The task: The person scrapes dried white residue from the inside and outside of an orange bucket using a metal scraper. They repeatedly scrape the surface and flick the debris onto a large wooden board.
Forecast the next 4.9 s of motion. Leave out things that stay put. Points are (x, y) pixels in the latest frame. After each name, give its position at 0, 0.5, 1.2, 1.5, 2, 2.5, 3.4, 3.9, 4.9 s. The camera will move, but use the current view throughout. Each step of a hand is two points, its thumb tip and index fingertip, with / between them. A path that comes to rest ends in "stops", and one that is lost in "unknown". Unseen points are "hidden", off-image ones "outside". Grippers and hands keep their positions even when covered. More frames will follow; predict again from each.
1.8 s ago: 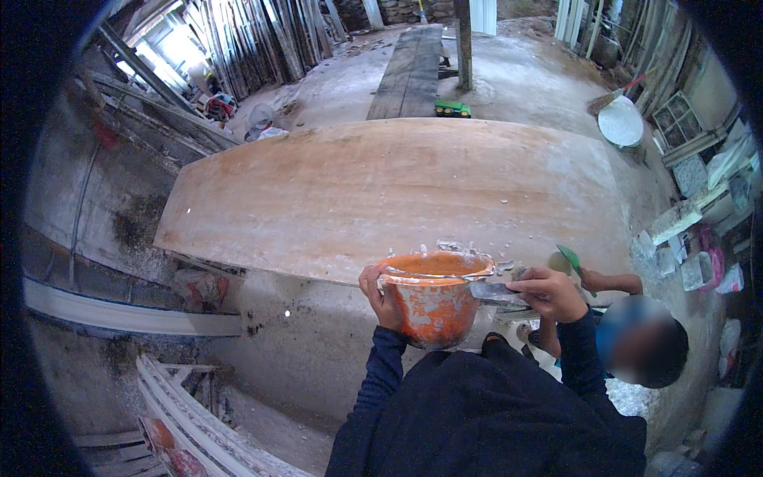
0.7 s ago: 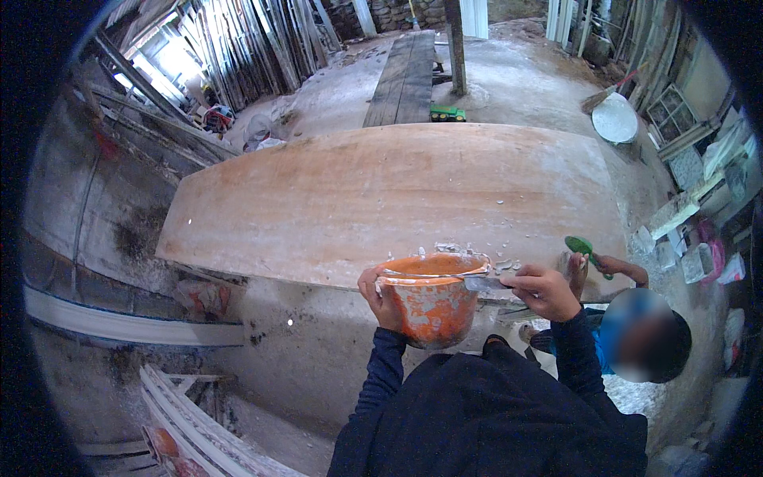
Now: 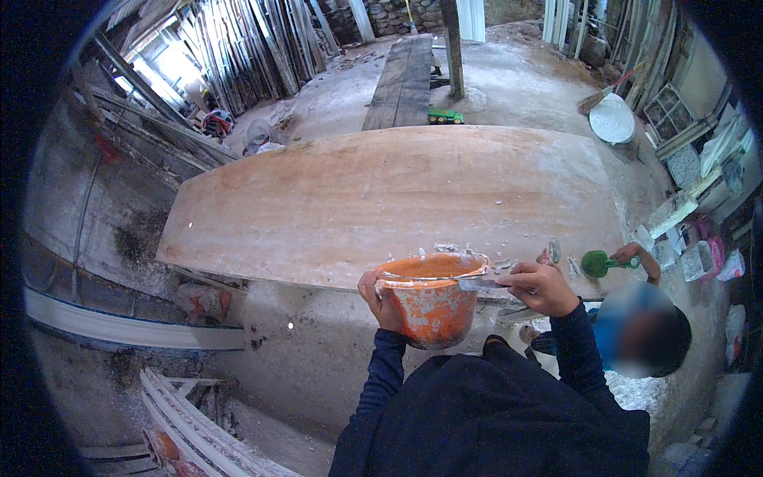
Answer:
orange plastic bucket: (434, 299) (430, 300) (429, 301) (429, 300) (429, 299) (431, 301) (425, 294) (420, 268) (455, 221)
narrow metal scraper: (489, 283) (478, 271) (498, 291) (492, 289) (496, 281) (523, 232) (488, 228) stops
left hand: (386, 287)/(382, 273) (382, 286)/(379, 271) (376, 288)/(373, 276) (375, 288)/(373, 275) (374, 288)/(376, 274) (377, 301)/(373, 286) (372, 300)/(381, 287) (349, 296)/(364, 278) (354, 230)/(351, 222)
right hand: (512, 291)/(500, 282) (503, 279)/(492, 270) (522, 298)/(510, 286) (517, 297)/(504, 284) (519, 291)/(507, 279) (524, 238)/(522, 228) (482, 269)/(483, 240) (476, 264)/(483, 246) (475, 227)/(484, 210)

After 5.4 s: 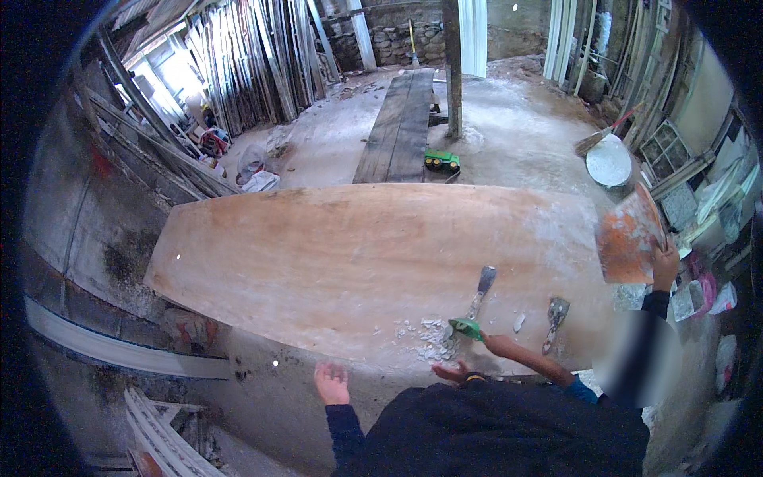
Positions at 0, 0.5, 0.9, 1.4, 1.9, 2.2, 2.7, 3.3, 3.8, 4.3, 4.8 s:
orange plastic bucket: (632, 238) (640, 280) (637, 290) (639, 287) (643, 281) (647, 270) (644, 265) (512, 219) (354, 303) (358, 301) (370, 307)
narrow metal scraper: (480, 292) (480, 292) (480, 292) (480, 292) (480, 292) (480, 292) (480, 292) (480, 292) (480, 292) (495, 287) (417, 290)
left hand: (319, 366)/(319, 360) (326, 355)/(324, 351) (325, 363)/(323, 360) (326, 365)/(327, 362) (314, 367)/(315, 362) (311, 371)/(312, 365) (318, 375)/(320, 369) (355, 304)/(363, 291) (296, 316)/(314, 303) (315, 310)/(315, 293) (338, 319)/(331, 290)
right hand: (653, 238)/(656, 240) (669, 286)/(664, 291) (657, 307)/(652, 309) (656, 310)/(651, 310) (654, 315)/(652, 308) (656, 308)/(657, 302) (662, 297)/(660, 296) (532, 241)/(534, 239) (381, 352)/(369, 344) (482, 301)/(500, 290) (431, 301)/(437, 293)

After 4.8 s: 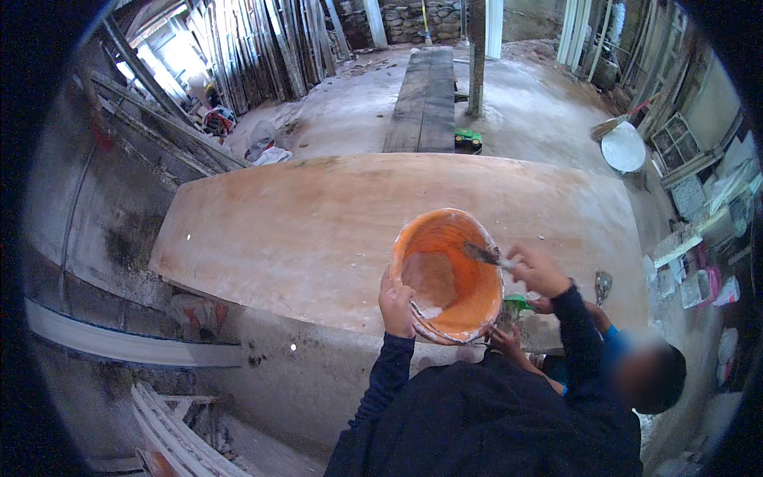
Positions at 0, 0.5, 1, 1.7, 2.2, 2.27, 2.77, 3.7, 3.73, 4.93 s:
orange plastic bucket: (446, 275) (454, 278) (452, 276) (462, 273) (464, 275) (466, 275) (460, 275) (455, 283) stops
narrow metal scraper: (491, 258) (463, 252) (460, 254) (461, 249) (463, 249) (466, 249) (465, 248) (465, 290) (462, 280) (446, 256)
left hand: (411, 290)/(398, 258) (421, 295)/(410, 263) (412, 290)/(405, 262) (423, 281)/(416, 251) (426, 284)/(420, 255) (426, 285)/(421, 255) (420, 282)/(414, 254) (413, 291)/(407, 265) (411, 290)/(406, 265) (406, 293)/(401, 266)
right hand: (508, 268)/(510, 261) (474, 269)/(475, 257) (472, 261)/(473, 252) (470, 245)/(471, 240) (478, 247)/(474, 243) (479, 246)/(476, 242) (484, 250)/(481, 242) (483, 295)/(483, 284) (481, 286)/(483, 276) (457, 254)/(455, 248)

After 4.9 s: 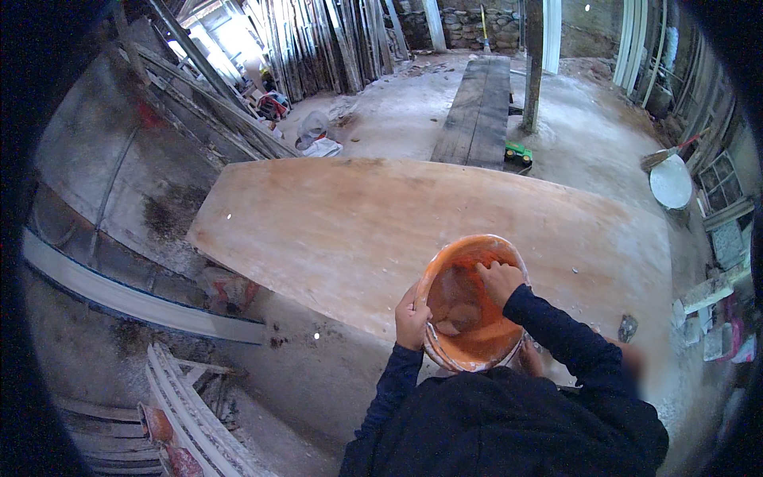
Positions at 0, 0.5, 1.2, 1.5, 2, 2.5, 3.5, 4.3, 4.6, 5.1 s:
narrow metal scraper: (473, 275) (482, 272) (470, 266) (476, 265) (477, 284) (462, 274) (456, 274) (450, 279) stops
left hand: (426, 307)/(426, 279) (428, 303)/(429, 274) (431, 290)/(433, 269) (440, 297)/(444, 269) (423, 283)/(425, 265) (429, 292)/(431, 269) (430, 303)/(437, 272) stops
right hand: (485, 275)/(484, 268) (495, 272)/(496, 271) (480, 266)/(481, 263) (482, 262)/(491, 263) (496, 278)/(496, 275) (473, 271)/(478, 273) (464, 291)/(470, 289) (458, 284)/(466, 285) (455, 295)/(460, 292) (465, 297)/(469, 288)

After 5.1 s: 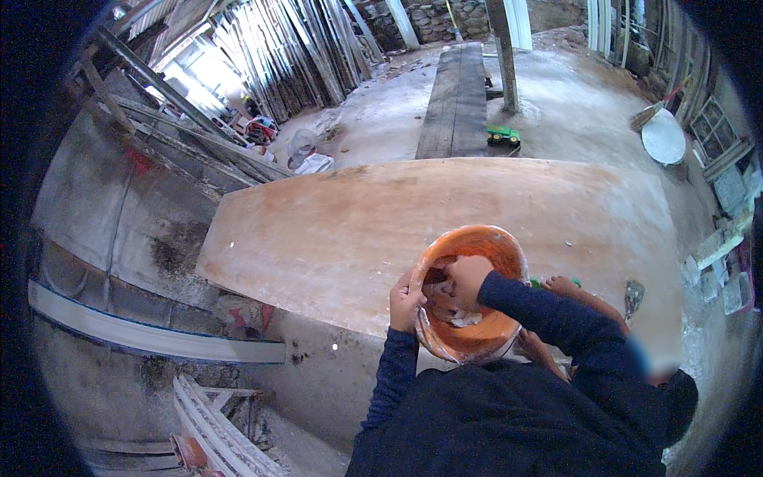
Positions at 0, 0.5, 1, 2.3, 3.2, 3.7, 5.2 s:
narrow metal scraper: (438, 275) (446, 265) (441, 290) (460, 323) (458, 322) (461, 329) (438, 329)
left hand: (421, 296)/(423, 264) (421, 286)/(424, 266) (423, 287)/(427, 262) (441, 290)/(443, 259) (418, 287)/(415, 264) (431, 301)/(428, 273) (411, 306)/(407, 287)
right hand: (456, 289)/(460, 280) (455, 272)/(460, 266) (454, 299)/(460, 290) (465, 316)/(464, 326) (473, 331)/(481, 330) (470, 343)/(475, 335) (449, 339)/(451, 334)

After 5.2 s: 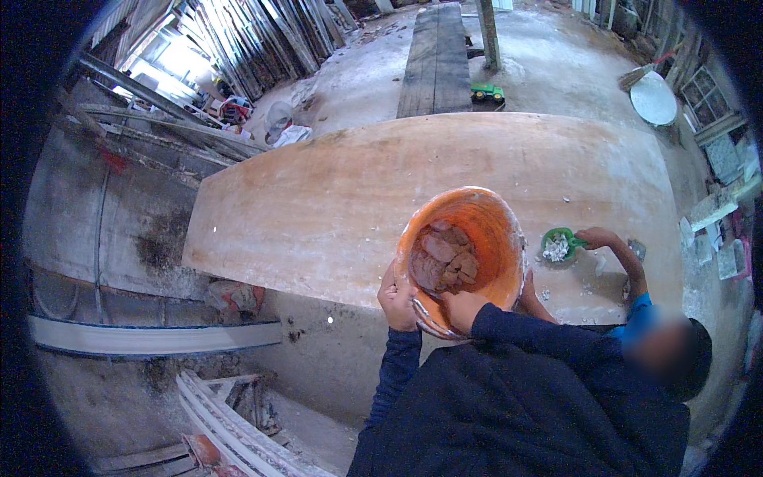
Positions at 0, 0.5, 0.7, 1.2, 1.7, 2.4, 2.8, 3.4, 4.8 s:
narrow metal scraper: (435, 297) (441, 297) (438, 295) (443, 296) (437, 295) (425, 293) (442, 254) (433, 235) (435, 240)
left hand: (406, 276)/(399, 255) (399, 281)/(391, 257) (404, 285)/(396, 259) (416, 290)/(407, 264) (408, 291)/(397, 261) (399, 282)/(394, 262) (395, 276)/(392, 258) (411, 277)/(404, 247) (408, 275)/(398, 249)
right hand: (447, 307)/(449, 301) (455, 300)/(458, 298) (451, 306)/(454, 304) (457, 309)/(457, 300) (443, 296)/(443, 291) (435, 305)/(431, 292) (454, 276)/(450, 261) (446, 254)/(452, 254) (456, 248)/(459, 246)

